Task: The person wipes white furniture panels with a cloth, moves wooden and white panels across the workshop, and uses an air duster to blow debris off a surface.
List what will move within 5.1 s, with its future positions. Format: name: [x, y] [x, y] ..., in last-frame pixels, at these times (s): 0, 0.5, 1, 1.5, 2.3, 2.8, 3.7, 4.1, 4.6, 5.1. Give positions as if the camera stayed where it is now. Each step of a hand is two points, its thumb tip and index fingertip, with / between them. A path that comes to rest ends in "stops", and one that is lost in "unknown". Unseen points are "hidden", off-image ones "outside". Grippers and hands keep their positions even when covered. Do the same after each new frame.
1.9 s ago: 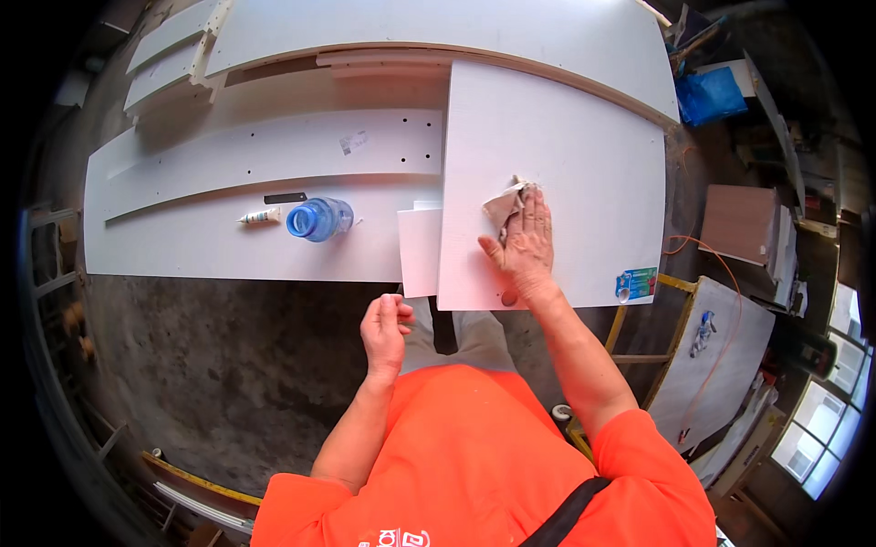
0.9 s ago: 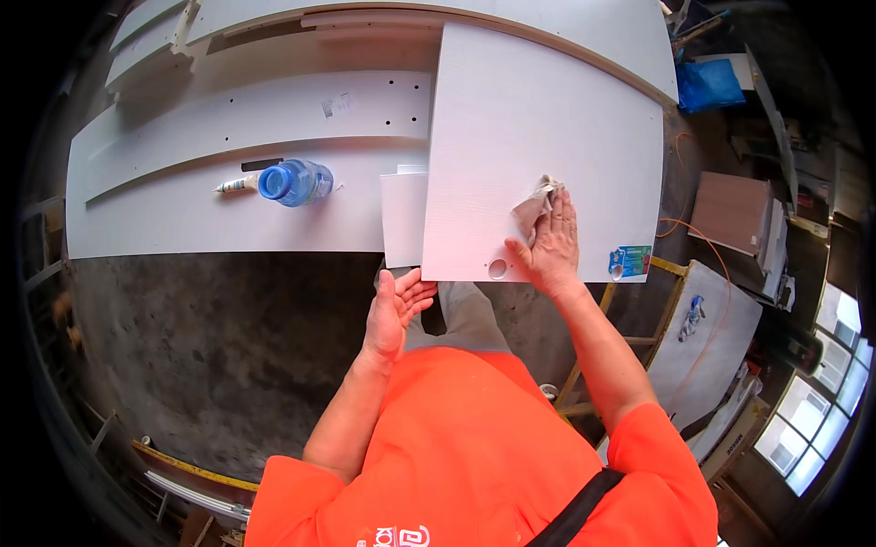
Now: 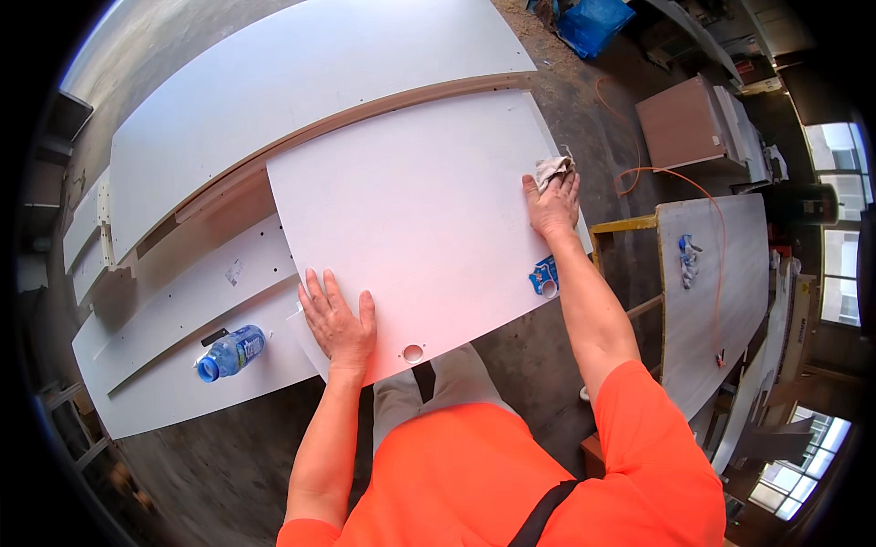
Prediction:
crumpled beige cloth: [553, 171] [427, 163] [458, 106] [507, 91] [515, 152] [541, 202] [451, 200] [541, 158] stops
left hand: [364, 296]/[325, 271] [349, 310]/[318, 284] [349, 317]/[318, 292] [353, 320]/[322, 294] [346, 317]/[320, 290] [347, 318]/[318, 292] [346, 312]/[317, 285] stops
right hand: [509, 187]/[552, 170] [411, 192]/[448, 149] [413, 134]/[459, 103] [446, 105]/[500, 89] [470, 180]/[516, 147] [505, 217]/[549, 183] [437, 237]/[443, 201] [509, 193]/[542, 161] [509, 192]/[547, 146] [513, 194]/[547, 154]

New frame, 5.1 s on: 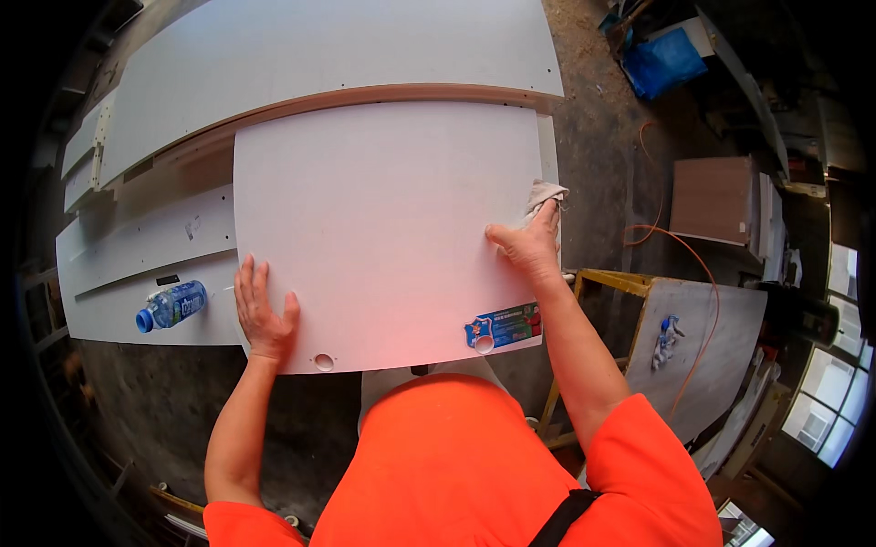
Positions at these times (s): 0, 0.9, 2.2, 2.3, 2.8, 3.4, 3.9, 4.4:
crumpled beige cloth: [545, 201] [506, 280] [491, 292] [475, 293] [490, 263] [392, 311] [518, 232] [505, 197]
right hand: [493, 231]/[550, 197] [465, 299]/[472, 295] [463, 305]/[466, 302] [433, 312]/[438, 305] [481, 289]/[498, 241] [398, 331]/[404, 323] [504, 236]/[530, 211] [487, 203]/[521, 178]

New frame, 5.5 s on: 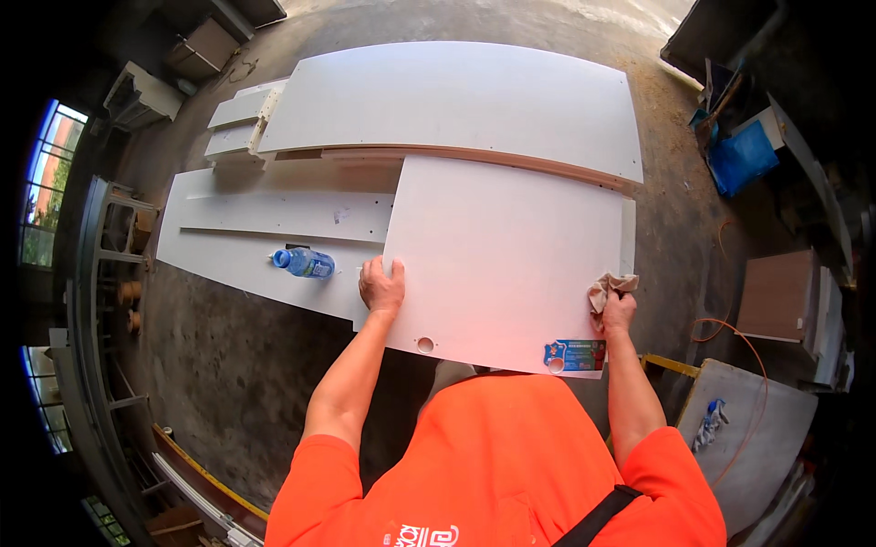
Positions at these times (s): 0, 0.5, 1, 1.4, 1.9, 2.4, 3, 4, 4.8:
crumpled beige cloth: [610, 290] [623, 274] [545, 148] [394, 135] [338, 125] [455, 124] [424, 315] [690, 480] [665, 501]
blue plastic bottle: [304, 263] [304, 263] [304, 263] [304, 263] [307, 265] [317, 276] [383, 312] [676, 483] [683, 486]
left hand: [397, 262]/[381, 259] [395, 283]/[375, 270] [337, 329]/[319, 319] [322, 309]/[293, 295] [342, 289]/[309, 265] [343, 291]/[318, 269] [403, 325]/[386, 287] [556, 415]/[568, 380] [517, 447]/[505, 419]
right hand: [610, 283]/[609, 286] [619, 271]/[624, 270] [517, 148]/[551, 130] [375, 150]/[402, 121] [317, 145]/[336, 113] [435, 131]/[456, 111] [416, 338]/[418, 323] [688, 482]/[691, 487] [696, 489]/[701, 499]

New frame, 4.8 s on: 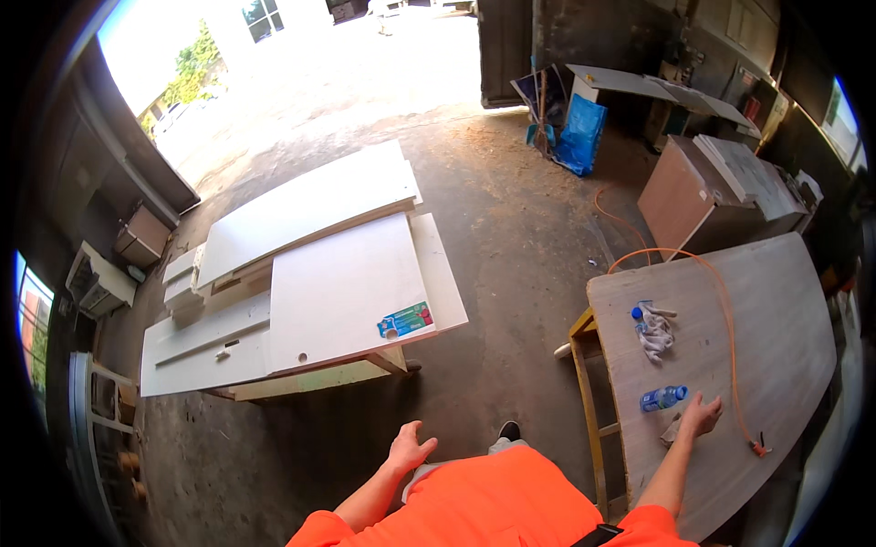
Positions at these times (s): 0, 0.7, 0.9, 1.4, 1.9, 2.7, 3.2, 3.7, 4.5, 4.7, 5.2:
white door panel with blue sticker: [345, 293] [345, 293] [345, 293] [345, 293] [345, 293] [387, 304] [367, 302] [366, 290] [327, 213] stops
left hand: [434, 442]/[416, 424] [365, 528]/[363, 531] [371, 520]/[372, 523] [303, 450]/[303, 453] [282, 412]/[283, 414] [285, 352]/[283, 345] [301, 311]/[298, 323] [300, 297]/[302, 306] [272, 299]/[273, 300] [291, 319]/[289, 319] [310, 312]/[307, 311]
right hand: [698, 392]/[716, 396] [380, 373]/[385, 371] [362, 356]/[366, 352] [344, 323]/[350, 316] [350, 345]/[360, 330] [451, 304]/[479, 298] [457, 280]/[471, 300] [457, 269]/[466, 287] [414, 225]/[429, 221] [421, 278]/[449, 272] [416, 279]/[442, 276]

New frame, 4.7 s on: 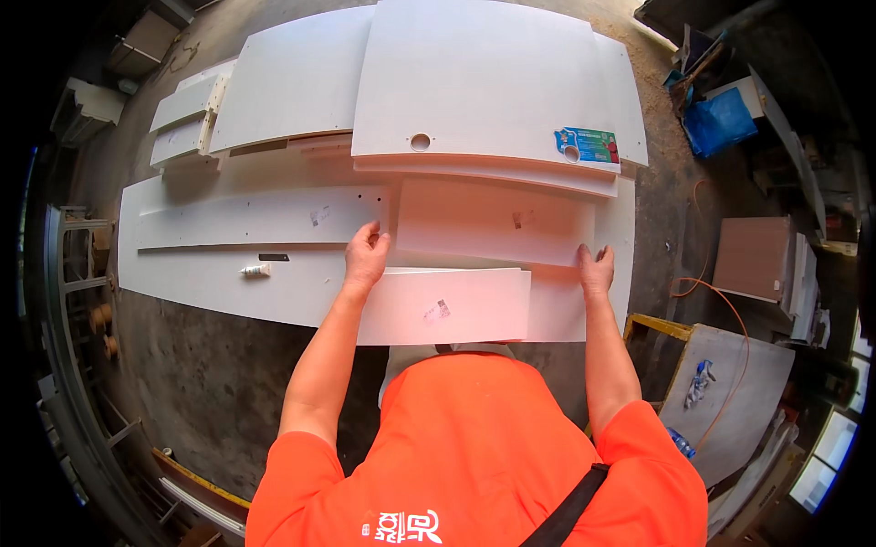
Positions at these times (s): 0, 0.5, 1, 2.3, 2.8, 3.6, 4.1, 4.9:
stack of small white panels: [442, 306] [442, 306] [439, 304] [492, 278] [500, 226] [488, 281] [480, 107] [452, 44]
medium white panel with label: [495, 222] [497, 224] [505, 224] [505, 224] [505, 224] [491, 331] [481, 156] [468, 115]
left hand: [384, 234]/[375, 225] [421, 233]/[405, 216] [364, 300]/[346, 290] [426, 282]/[407, 268] [439, 225]/[400, 217] [427, 270]/[389, 262] [403, 104]/[361, 116] [386, 62]/[369, 67]
right hand: [580, 242]/[605, 244] [575, 240]/[594, 240] [532, 281]/[553, 274] [558, 274]/[569, 265] [555, 236]/[595, 232] [550, 284]/[577, 277] [557, 126]/[586, 142] [524, 94]/[547, 57]

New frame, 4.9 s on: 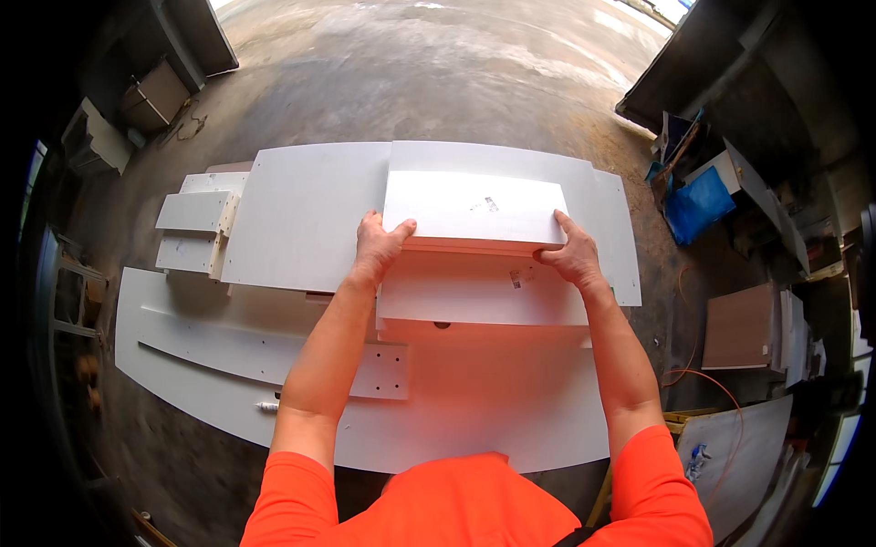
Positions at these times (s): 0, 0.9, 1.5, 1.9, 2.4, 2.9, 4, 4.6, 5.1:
white glue tube: [268, 405] [268, 405] [268, 405] [273, 400] [264, 395] [256, 335] [258, 296] stops
flat dark scraper blade: [292, 395] [292, 395] [292, 395] [297, 396] [278, 389] [266, 332] hidden hidden hidden
large long white panel: [418, 383] [418, 383] [418, 383] [418, 383] [418, 383] [418, 383] [300, 361] [314, 388] [321, 417]
narrow white board with drilled holes: [260, 356] [260, 356] [260, 356] [260, 356] [260, 356] [260, 356] [260, 356] [272, 402] [272, 427]
left hand: [410, 220]/[390, 217] [377, 443]/[369, 438] [328, 458]/[333, 461] [300, 395]/[303, 405] [290, 388]/[296, 393] [277, 345]/[284, 344] [280, 421]/[286, 424] [286, 451]/[306, 443] [266, 470]/[286, 465]
right hand: [538, 255]/[559, 212] [467, 402]/[467, 372] [361, 405]/[355, 386] [322, 393]/[326, 390] [301, 392]/[300, 387] [284, 339]/[286, 336] [294, 332]/[314, 281] [300, 362]/[311, 308] [291, 392]/[309, 347]

